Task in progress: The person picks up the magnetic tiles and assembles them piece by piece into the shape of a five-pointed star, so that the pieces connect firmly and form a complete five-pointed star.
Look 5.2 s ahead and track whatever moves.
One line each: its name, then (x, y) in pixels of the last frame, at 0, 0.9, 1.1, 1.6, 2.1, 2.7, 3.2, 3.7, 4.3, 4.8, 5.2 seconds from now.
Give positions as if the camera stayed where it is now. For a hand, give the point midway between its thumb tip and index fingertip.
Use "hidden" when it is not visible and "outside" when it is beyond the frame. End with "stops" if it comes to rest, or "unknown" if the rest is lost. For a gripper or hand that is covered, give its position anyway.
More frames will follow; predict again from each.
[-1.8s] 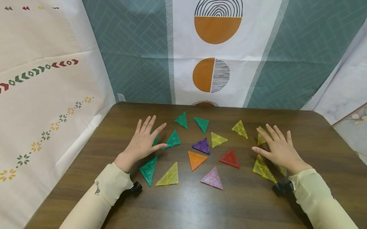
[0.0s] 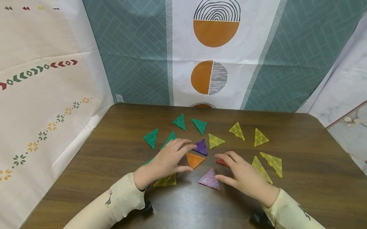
orange triangle tile: (194, 160) (195, 161) (195, 162) (195, 166) (198, 168) (198, 168) (198, 167) (199, 166) stops
left hand: (193, 159) (194, 166) (193, 166) (193, 171) (195, 173) (195, 174) stops
right hand: (214, 166) (205, 181) (206, 180) (208, 177) (205, 178) (210, 174) (219, 163) (224, 163) (223, 163) (221, 165) (217, 166)

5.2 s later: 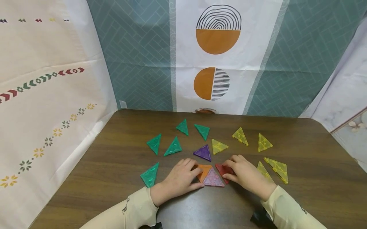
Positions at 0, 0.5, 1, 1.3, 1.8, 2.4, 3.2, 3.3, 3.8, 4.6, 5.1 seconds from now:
left hand: (201, 179) (201, 178) (201, 164) (200, 154) (206, 154) (202, 157) (204, 166) (204, 167) (206, 175) (205, 175) unknown
right hand: (222, 172) (217, 173) (213, 179) (213, 179) (214, 179) (214, 179) (213, 179) (213, 179) (213, 179) (218, 166) (215, 148)

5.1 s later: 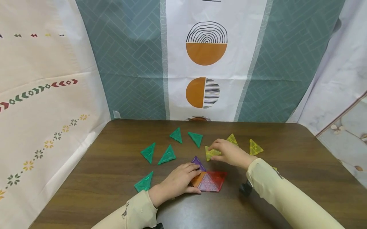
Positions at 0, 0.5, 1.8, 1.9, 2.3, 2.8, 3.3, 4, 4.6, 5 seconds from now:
yellow equilateral triangle tile: (211, 153) (210, 154) (212, 163) stops
right hand: (208, 155) (206, 155) (209, 164) (209, 164) (209, 164) (209, 163) (212, 158) (202, 141) (194, 141) (194, 143)

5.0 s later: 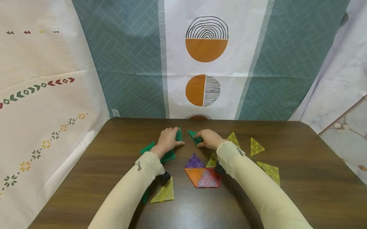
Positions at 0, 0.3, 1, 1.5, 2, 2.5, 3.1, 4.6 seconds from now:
green triangle tile: (178, 135) (181, 137) (185, 139) stops
left hand: (181, 136) (183, 138) (186, 142) (187, 143) (187, 144) (181, 140) (160, 146) (150, 155)
right hand: (194, 142) (192, 142) (189, 144) (188, 148) (189, 149) (188, 141) (175, 148) (162, 157)

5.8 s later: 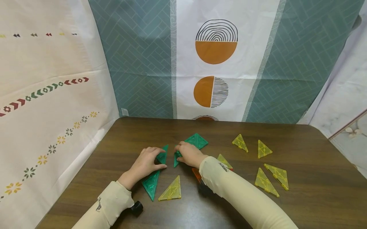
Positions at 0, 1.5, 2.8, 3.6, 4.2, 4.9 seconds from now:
green triangle tile: (151, 184) (151, 184) (151, 184) (152, 186) (158, 186) (167, 188)
yellow right triangle tile: (173, 190) (173, 190) (173, 190) (171, 192) (179, 192) (183, 192)
left hand: (164, 160) (170, 163) (163, 178) (158, 189) (161, 190) (170, 191)
right hand: (174, 157) (171, 159) (172, 181) (170, 192) (177, 193) (183, 192)

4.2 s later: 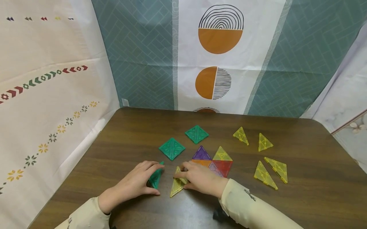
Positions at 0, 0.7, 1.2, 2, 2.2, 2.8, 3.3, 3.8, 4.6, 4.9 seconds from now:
green triangle tile: (156, 177) (165, 179) (172, 181) (177, 179) stops
left hand: (161, 180) (169, 181) (175, 184) (180, 168) (183, 158) (202, 130) (227, 127) (238, 133) (245, 141) (246, 143)
right hand: (176, 183) (183, 183) (183, 182) (189, 174) (194, 168) (220, 145) (243, 134) (255, 134) (259, 140) (258, 141)

